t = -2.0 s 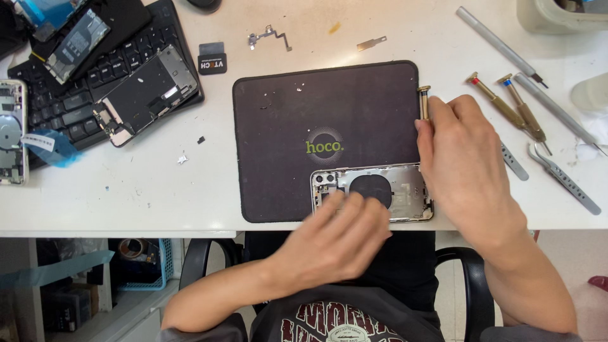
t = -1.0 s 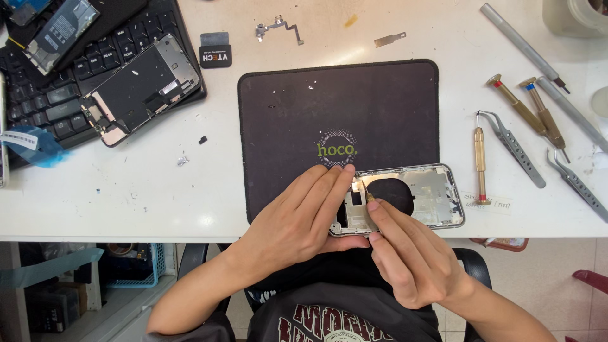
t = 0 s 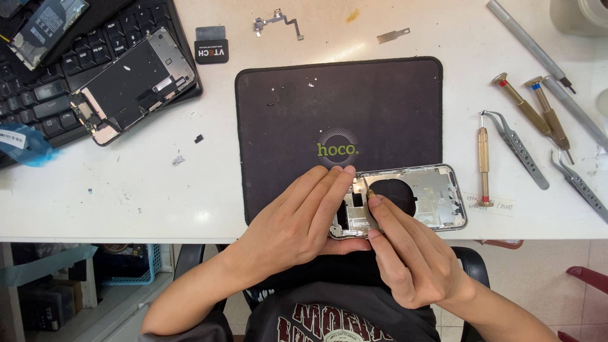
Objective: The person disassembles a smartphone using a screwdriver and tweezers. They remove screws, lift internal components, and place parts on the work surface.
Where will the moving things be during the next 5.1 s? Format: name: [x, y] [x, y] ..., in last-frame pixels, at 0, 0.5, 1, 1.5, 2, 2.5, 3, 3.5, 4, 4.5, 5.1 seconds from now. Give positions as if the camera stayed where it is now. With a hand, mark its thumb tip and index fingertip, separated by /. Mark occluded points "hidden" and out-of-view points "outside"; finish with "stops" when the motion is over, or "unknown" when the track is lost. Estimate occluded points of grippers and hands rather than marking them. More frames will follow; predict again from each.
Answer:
silver phone rear housing: [397, 200] [396, 201] [396, 200] [395, 200] [397, 201] [398, 198] [394, 201] [389, 203] [388, 206] [385, 208] [383, 210]
brass precision screwdriver: [379, 217] [385, 217] [379, 216] [379, 214] [375, 217] [375, 220] [372, 223] [376, 224] [377, 227] [386, 220] [406, 140]
left hand: [364, 248]/[342, 171] [364, 249]/[351, 173] [363, 251]/[352, 183] [363, 252]/[352, 184] [361, 250]/[353, 183] [351, 245]/[352, 175] [350, 243]/[347, 178] [350, 247]/[342, 178] [349, 247]/[343, 181] [349, 250]/[337, 179] [347, 251]/[337, 184]
right hand: [374, 228]/[380, 225] [386, 227]/[390, 226] [379, 237]/[380, 225] [377, 233]/[379, 221] [364, 232]/[372, 215] [369, 232]/[362, 212] [362, 239]/[350, 218] [369, 234]/[358, 221] [369, 239]/[356, 219] [394, 235]/[379, 219] [412, 151]/[385, 128]

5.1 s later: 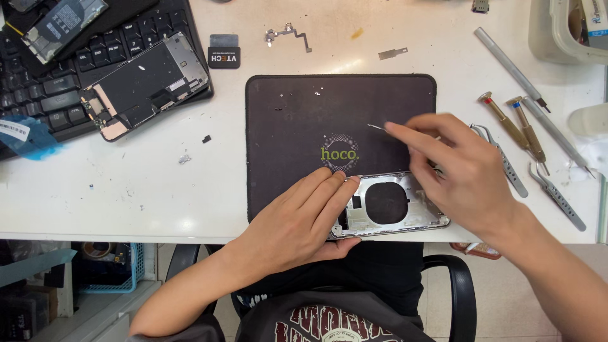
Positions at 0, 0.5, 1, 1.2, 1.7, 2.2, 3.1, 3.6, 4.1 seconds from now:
brass precision screwdriver: [410, 140] [414, 134] [407, 206] [395, 214] [386, 210] [448, 209] [397, 235] [353, 222] [354, 222]
left hand: [354, 243]/[349, 178] [355, 245]/[347, 176] [358, 243]/[344, 169] [360, 242]/[347, 169] [361, 245]/[346, 165] [359, 247]/[344, 161] [360, 252]/[328, 145] stops
right hand: [415, 150]/[392, 128] [414, 154]/[378, 122] [401, 208]/[409, 200] [391, 218]/[399, 211] [388, 218]/[389, 210] [449, 207]/[471, 175] [385, 247]/[390, 225] [357, 235]/[364, 233] [360, 240]/[360, 232]

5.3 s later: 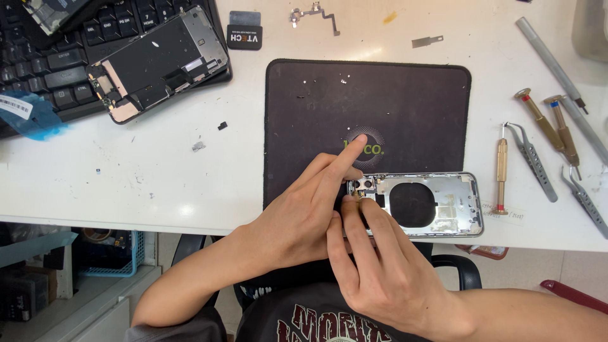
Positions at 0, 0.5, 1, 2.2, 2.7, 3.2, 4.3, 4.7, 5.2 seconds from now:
brass precision screwdriver: [361, 219] [361, 223] [359, 225] [406, 238] [421, 99] [433, 87] [392, 223] [391, 222] [378, 219]
left hand: [349, 225]/[356, 133] [347, 229]/[347, 130] [351, 231]/[341, 128] [363, 251]/[342, 131] [369, 249]/[353, 141] [368, 249]/[352, 140] [372, 250]/[356, 143] [374, 250]/[357, 144] [367, 246]/[358, 144]
right hand: [347, 234]/[345, 213] [344, 232]/[339, 217] [352, 238]/[338, 220] [391, 258]/[386, 238] [421, 115]/[392, 85] [429, 110]/[403, 79] [387, 229]/[390, 227] [385, 229]/[389, 225] [359, 231]/[376, 216]

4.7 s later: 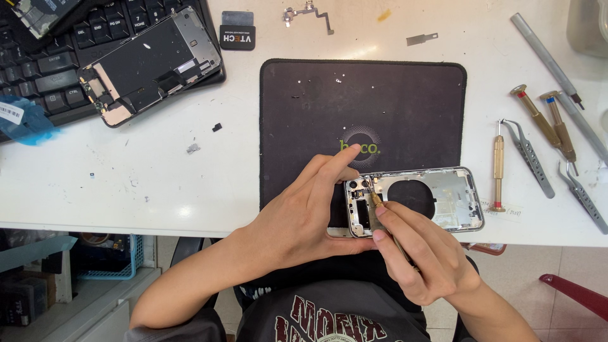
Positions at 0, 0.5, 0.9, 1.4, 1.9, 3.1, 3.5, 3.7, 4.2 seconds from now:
brass precision screwdriver: [389, 223] [375, 220] [376, 230] [377, 229] [375, 229] [380, 231] [423, 227] [483, 163] [434, 109]
left hand: [371, 251]/[353, 146] [364, 247]/[355, 146] [359, 249]/[357, 146] [360, 245]/[357, 148] [361, 248]/[356, 149] [359, 245]/[356, 150] [364, 250]/[355, 154] [365, 250]/[361, 161] [369, 254]/[361, 162]
right hand: [382, 230]/[386, 226] [357, 232]/[374, 217] [356, 237]/[360, 213] [368, 233]/[355, 222] [361, 237]/[353, 221] [371, 237]/[361, 223] [425, 234]/[428, 217] [470, 166]/[471, 153] [420, 115]/[400, 91]

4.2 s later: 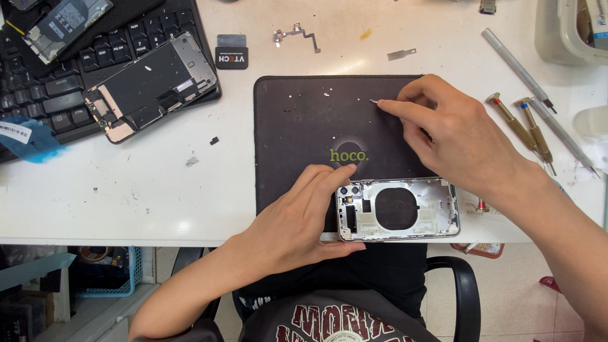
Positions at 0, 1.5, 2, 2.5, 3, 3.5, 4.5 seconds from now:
brass precision screwdriver: [414, 115] [418, 189] [407, 193] [404, 195] [408, 192] [416, 187] [490, 172]
left hand: [361, 253]/[349, 166] [363, 247]/[355, 162] [364, 248]/[353, 157] [363, 253]/[350, 159] [363, 252]/[351, 158] [363, 251]/[352, 159] [356, 250]/[343, 149]
right hand: [403, 121]/[382, 100] [400, 195]/[390, 172] [379, 194]/[378, 177] [376, 201]/[378, 183] [383, 198]/[380, 181] [395, 196]/[391, 173] [478, 168]/[482, 149]

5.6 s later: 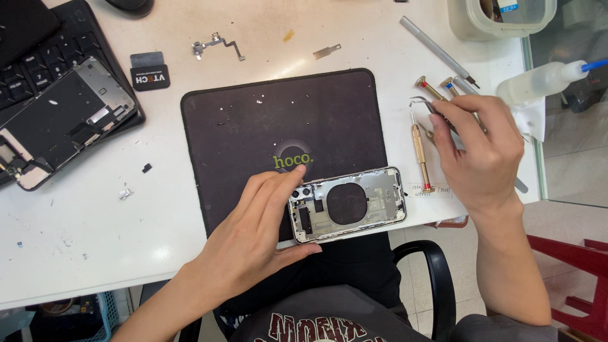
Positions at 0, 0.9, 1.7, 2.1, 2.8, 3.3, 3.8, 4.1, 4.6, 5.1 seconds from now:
curved steel tweezers: [448, 122] [429, 274] [343, 204] [335, 200] [331, 200] [329, 201] [329, 200] [329, 200] [330, 201] [354, 192]
left hand: [316, 255]/[298, 169] [352, 308]/[340, 304] [316, 249]/[288, 179] [318, 247]/[287, 181] [319, 250]/[286, 182] [320, 254]/[285, 184] [321, 255]/[285, 185] [321, 255]/[285, 185] [320, 256]/[285, 186] [316, 252]/[283, 183]
right hand: [439, 118]/[445, 105] [405, 266]/[413, 268] [335, 207]/[328, 189] [328, 202]/[319, 185] [325, 208]/[319, 187] [325, 204]/[316, 188] [325, 205]/[314, 187] [325, 205]/[315, 187] [325, 202]/[316, 188] [344, 192]/[340, 173]

